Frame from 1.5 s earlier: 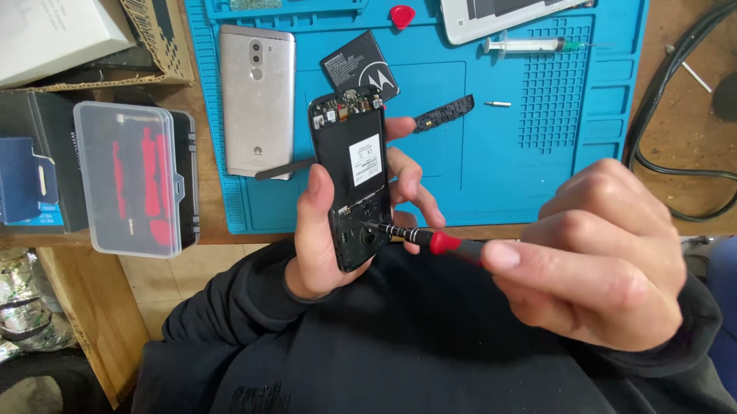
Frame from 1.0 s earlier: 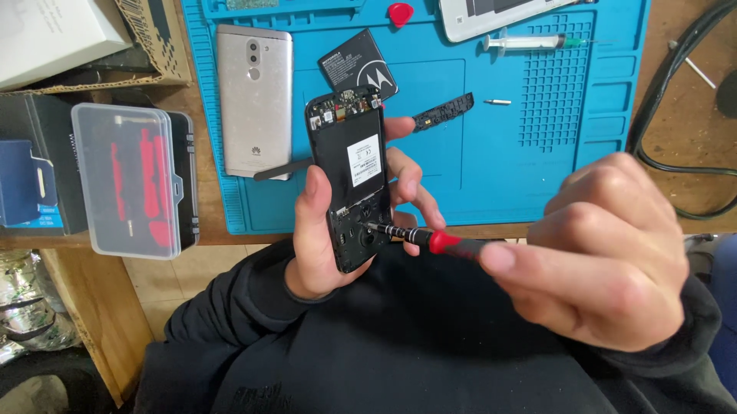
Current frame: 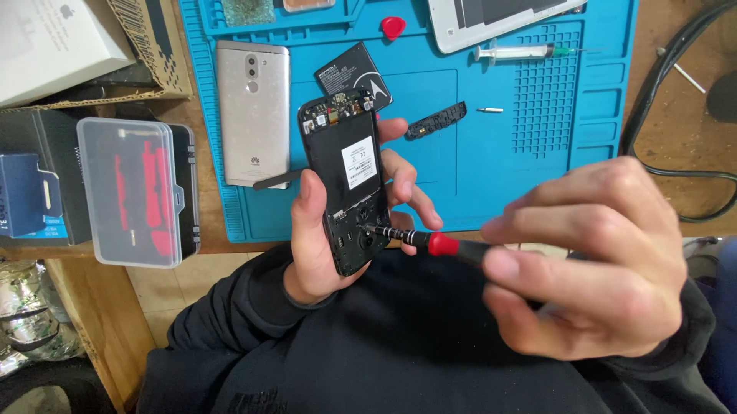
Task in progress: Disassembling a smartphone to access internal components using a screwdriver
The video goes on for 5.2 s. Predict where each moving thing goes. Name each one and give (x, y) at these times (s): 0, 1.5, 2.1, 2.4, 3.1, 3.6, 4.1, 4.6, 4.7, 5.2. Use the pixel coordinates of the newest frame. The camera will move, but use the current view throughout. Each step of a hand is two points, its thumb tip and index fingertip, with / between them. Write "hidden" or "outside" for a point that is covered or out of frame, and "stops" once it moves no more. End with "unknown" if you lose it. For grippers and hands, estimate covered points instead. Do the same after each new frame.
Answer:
opened black smartphone: (346, 184) (346, 184) (342, 182) (342, 183) (316, 179) (329, 182) (334, 181) (336, 179) (334, 177) (292, 186)
red and black screwdriver: (470, 251) (470, 245) (470, 240) (466, 239) (448, 236) (469, 236) (473, 234) (482, 233) (490, 230) (576, 185)
left hand: (305, 173)/(401, 124) (313, 175)/(400, 126) (310, 176)/(398, 123) (310, 175)/(398, 125) (281, 174)/(374, 121) (297, 177)/(386, 120) (299, 175)/(391, 118) (300, 173)/(391, 117) (297, 173)/(388, 117) (323, 248)/(292, 121)
right hand: (498, 306)/(493, 252) (509, 263)/(493, 237) (528, 309)/(485, 232) (501, 287)/(487, 225) (464, 291)/(466, 229) (503, 252)/(506, 227) (502, 271)/(512, 215) (524, 244)/(523, 221) (534, 242)/(533, 218) (655, 187)/(658, 168)

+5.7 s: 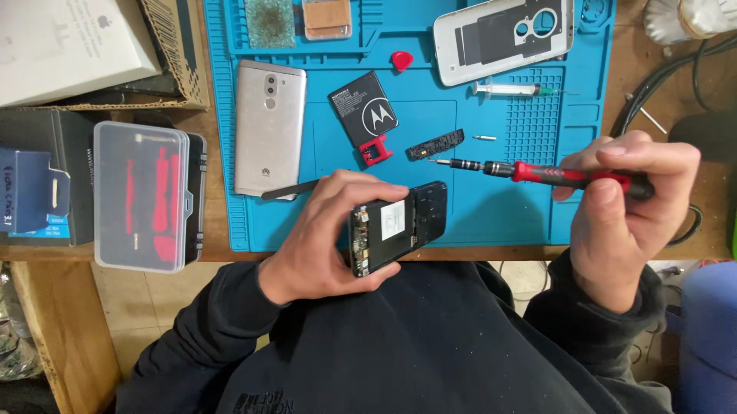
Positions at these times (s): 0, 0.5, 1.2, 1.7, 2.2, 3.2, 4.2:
opened black smartphone: (398, 227) (388, 225) (384, 222) stops
red and black screwdriver: (544, 175) (520, 181) (478, 170) (465, 173) (470, 180) stops
black curved tweezers: (303, 187) (303, 187) (303, 187) (303, 187) (314, 190) (330, 185) (334, 182)
left hand: (400, 266)/(398, 194) (386, 267)/(364, 193) (359, 261)/(352, 189) (335, 215)/(324, 184) (327, 185)/(319, 185) (334, 186)/(334, 182) (337, 182)/(336, 182)
right hand: (608, 181)/(615, 161) (573, 184)/(588, 159) (524, 177)/(531, 157) (505, 175)/(510, 157) (514, 182)/(521, 163) (519, 187)/(532, 166) (517, 188)/(529, 167)

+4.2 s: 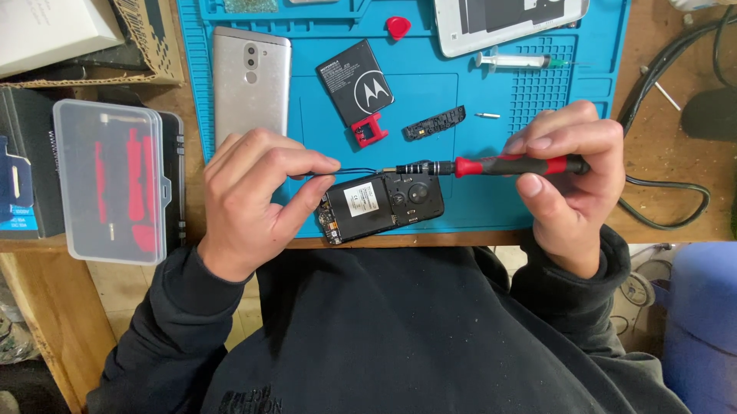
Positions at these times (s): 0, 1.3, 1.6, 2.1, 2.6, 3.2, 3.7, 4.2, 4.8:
opened black smartphone: (380, 205) (380, 205) (380, 205) (380, 204) (383, 212) (392, 212) (373, 204) (368, 203) (357, 182)
red and black screwdriver: (484, 167) (548, 140) (541, 157) (529, 155) stops
black curved tweezers: (326, 173) (298, 160) (314, 164) stops
left hand: (330, 168)/(329, 167) (295, 150)/(294, 156) (365, 249)/(333, 182) (364, 229)/(337, 182) (369, 244)/(352, 181) (372, 245)/(357, 173) (335, 264)/(408, 158) (314, 261)/(406, 167) (283, 194)/(399, 143)
right hand: (528, 174)/(542, 150) (570, 152)/(587, 156) (557, 169)/(577, 171) (475, 200)/(502, 161) (400, 236)/(421, 171) (400, 237)/(438, 184) (379, 259)/(422, 191) (368, 254)/(419, 201) (377, 262)/(392, 203)

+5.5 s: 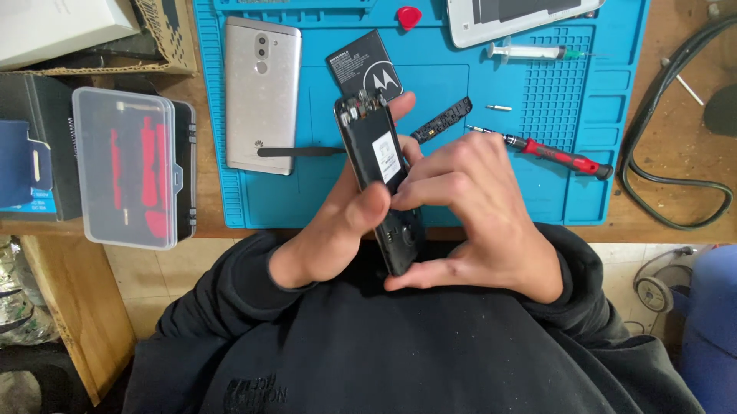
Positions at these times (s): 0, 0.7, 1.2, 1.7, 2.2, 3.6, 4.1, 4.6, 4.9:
opened black smartphone: (380, 182) (377, 171) (364, 161) (361, 158) (358, 154) (377, 189) (374, 189) (377, 191) (383, 197)
left hand: (371, 189)/(410, 104) (390, 209)/(383, 114) (398, 206)/(340, 101) (386, 194)/(354, 110) (379, 187)/(356, 107) (410, 241)/(375, 142) (414, 234)/(370, 135) (419, 231)/(379, 149) (423, 227)/(383, 160)
right hand: (388, 292)/(399, 199) (434, 258)/(428, 220) (430, 224)/(424, 193) (426, 247)/(409, 223) (416, 244)/(408, 223) (409, 231)/(396, 185) (406, 223)/(398, 196) (411, 221)/(403, 188) (417, 220)/(402, 187)

